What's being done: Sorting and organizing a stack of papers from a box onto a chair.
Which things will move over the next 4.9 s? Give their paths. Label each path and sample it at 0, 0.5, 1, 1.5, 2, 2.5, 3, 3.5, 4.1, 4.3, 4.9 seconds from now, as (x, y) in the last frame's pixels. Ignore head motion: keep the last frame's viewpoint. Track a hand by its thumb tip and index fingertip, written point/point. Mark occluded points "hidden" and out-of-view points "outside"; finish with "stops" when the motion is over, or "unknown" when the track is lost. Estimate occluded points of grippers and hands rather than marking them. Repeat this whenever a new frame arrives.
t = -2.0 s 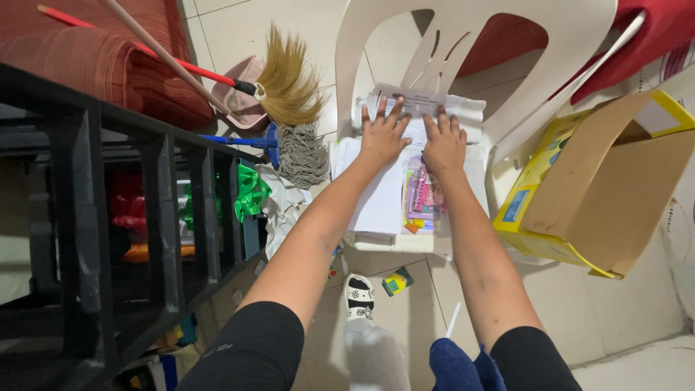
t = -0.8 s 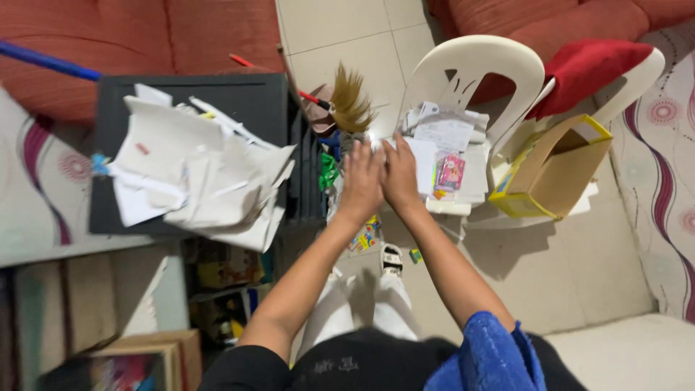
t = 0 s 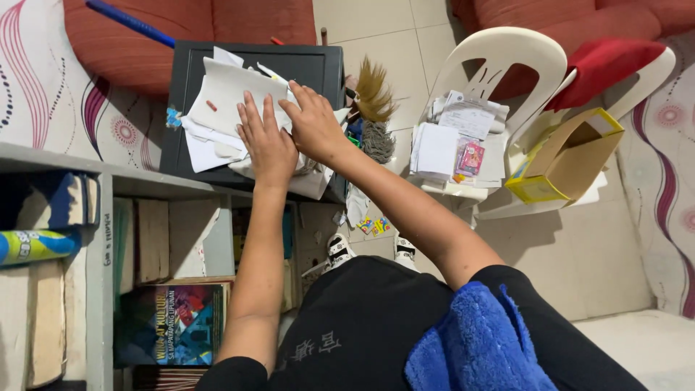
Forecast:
large crumpled white paper: (302, 161) (302, 161) (302, 161) (302, 161) (298, 138) (301, 123) (309, 107) (313, 79) (289, 78) (273, 96) (296, 107)
left hand: (283, 130)/(268, 97) (286, 134)/(266, 102) (287, 140)/(267, 107) (279, 147)/(261, 125) (301, 151)/(273, 132) (301, 135)/(288, 123) (264, 107)/(254, 101) (265, 104)/(249, 103) (215, 92)/(197, 81) (223, 77)/(205, 60) (287, 87)/(243, 77)
right hand: (288, 127)/(281, 99) (291, 134)/(278, 108) (292, 136)/(280, 112) (320, 120)/(310, 101) (332, 130)/(318, 103) (322, 89)/(315, 66) (329, 77)/(320, 55) (356, 44)/(343, 16) (370, 43)/(382, 11) (344, 59)/outside (302, 71)/(298, 54)

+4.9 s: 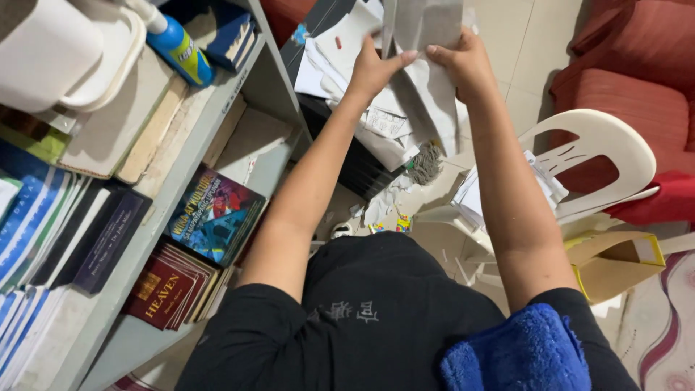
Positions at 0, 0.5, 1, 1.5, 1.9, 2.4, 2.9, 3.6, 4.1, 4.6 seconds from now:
large crumpled white paper: (427, 65) (425, 76) (435, 77) (451, 74) (460, 72) (471, 73) (466, 77) (452, 52) (445, 48) (492, 69)
left hand: (411, 56)/(382, 30) (368, 23)/(368, 23) (382, 34)/(390, 19) (388, 56)/(393, 16) (394, 83)/(396, 49) (398, 101)/(403, 79) (406, 54)/(399, 31) (381, 26)/(392, 9) (390, 17)/(388, 12) unknown
right hand: (430, 51)/(433, 37) (464, 42)/(480, 26) (478, 49)/(481, 36) (492, 51)/(513, 13) (491, 41)/(507, 3) (515, 45)/(532, 6) (502, 66)/(513, 32) (516, 39)/(521, 16) (501, 43)/(514, 32) (513, 55)/(511, 50)

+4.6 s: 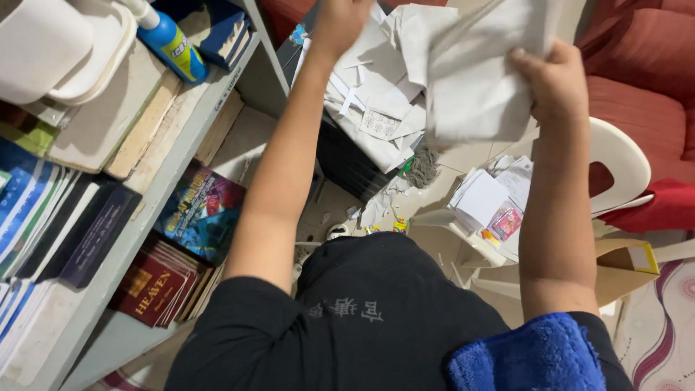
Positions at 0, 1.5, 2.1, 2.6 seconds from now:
large crumpled white paper: (486, 74) (619, 84) (463, 66) (472, 105)
smaller folded white paper: (418, 38) (487, 42) (384, 106) (413, 174)
right hand: (510, 59)/(508, 54) (601, 108)/(577, 88) (466, 96)/(455, 75) (456, 126)/(440, 112)

